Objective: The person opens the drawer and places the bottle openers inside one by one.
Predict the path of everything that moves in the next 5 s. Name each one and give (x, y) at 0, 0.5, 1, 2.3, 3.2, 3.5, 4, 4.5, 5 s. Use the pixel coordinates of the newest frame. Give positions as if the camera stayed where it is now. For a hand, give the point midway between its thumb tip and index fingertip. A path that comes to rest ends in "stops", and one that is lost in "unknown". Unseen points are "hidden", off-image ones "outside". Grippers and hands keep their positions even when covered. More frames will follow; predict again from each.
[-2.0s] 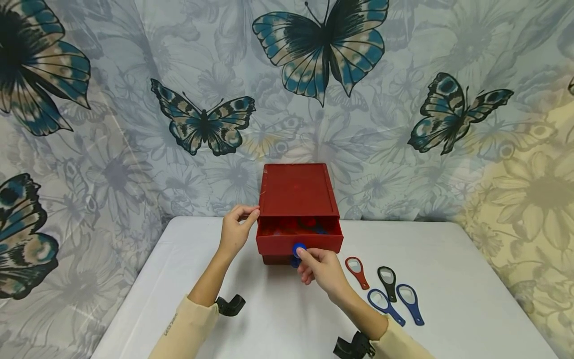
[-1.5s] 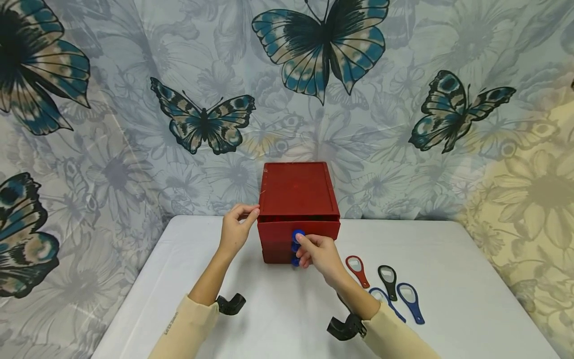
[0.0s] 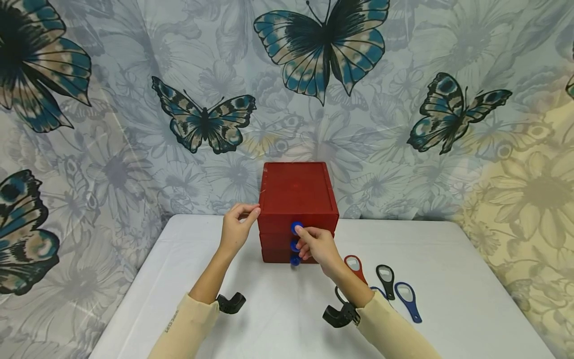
red middle drawer with blue knob: (292, 242) (292, 242) (296, 242) (297, 270) stops
right hand: (303, 233) (309, 242) (304, 251) (304, 298) (304, 298) (317, 307) (371, 285) (414, 292) (418, 305)

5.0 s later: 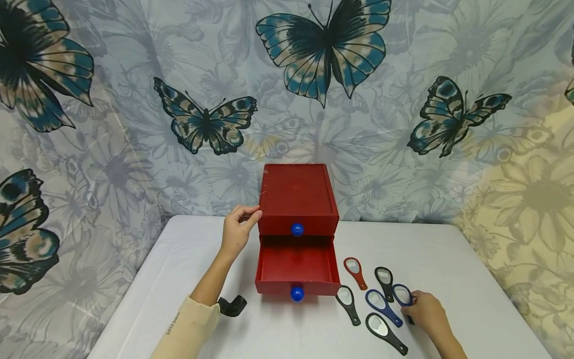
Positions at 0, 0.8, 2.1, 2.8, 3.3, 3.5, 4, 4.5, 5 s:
blue bottle opener: (406, 302) (406, 302) (395, 266) (352, 246) (311, 253) (302, 256) (286, 261) (279, 264) (277, 270)
right hand: (418, 308) (419, 309) (407, 271) (364, 250) (325, 259) (313, 260) (296, 264) (286, 269) (283, 269)

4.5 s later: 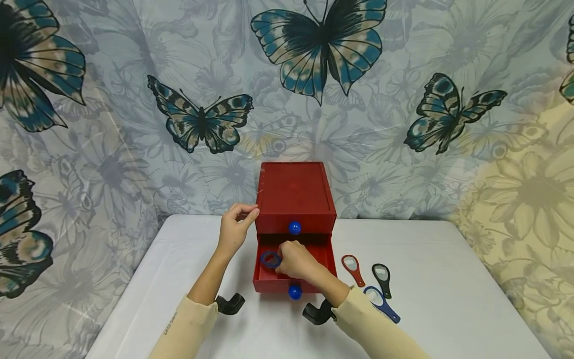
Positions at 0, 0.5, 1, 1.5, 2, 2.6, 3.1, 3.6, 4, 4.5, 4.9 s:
right hand: (284, 268) (281, 268) (294, 260) (323, 252) (349, 245) (367, 250) (380, 256) (386, 263) (391, 277) (391, 285) (393, 286)

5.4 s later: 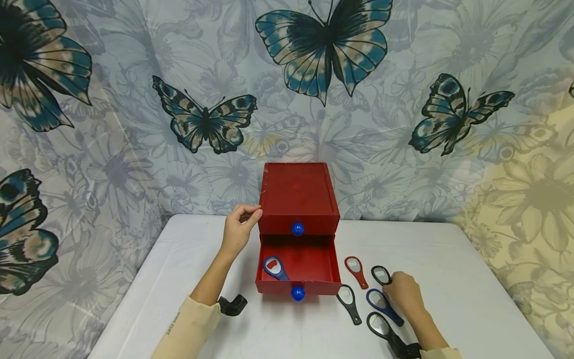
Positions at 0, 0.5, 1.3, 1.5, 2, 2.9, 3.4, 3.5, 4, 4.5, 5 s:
black bottle opener: (385, 280) (386, 281) (384, 272) (382, 269) (373, 260) (337, 258) (310, 258) (306, 257) (298, 259) (295, 263) (294, 263)
right hand: (398, 291) (398, 289) (397, 278) (395, 274) (385, 266) (349, 265) (322, 264) (319, 264) (308, 267) (303, 260) (309, 252)

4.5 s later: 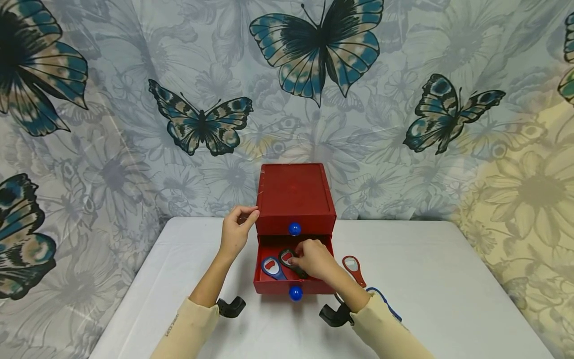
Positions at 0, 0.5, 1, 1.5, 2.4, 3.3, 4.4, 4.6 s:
red bottle opener: (353, 270) (353, 270) (353, 270) (353, 270) (352, 268) (353, 269) (354, 264) (354, 258)
right hand: (300, 260) (306, 252) (330, 243) (354, 236) (362, 274) (366, 278) (365, 271) (366, 265)

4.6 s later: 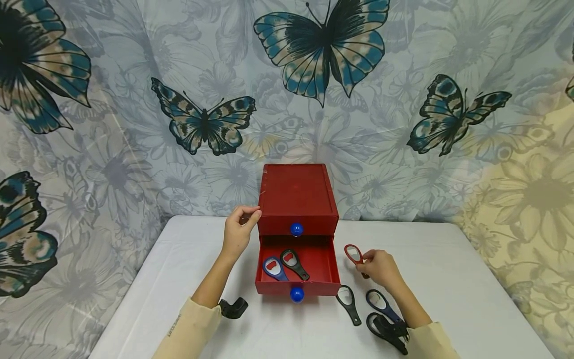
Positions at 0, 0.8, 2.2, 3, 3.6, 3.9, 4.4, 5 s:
red bottle opener: (357, 259) (354, 248) (310, 254) (314, 260) stops
right hand: (368, 266) (364, 254) (323, 263) (319, 264) (314, 262) (312, 279) (311, 317) (302, 306)

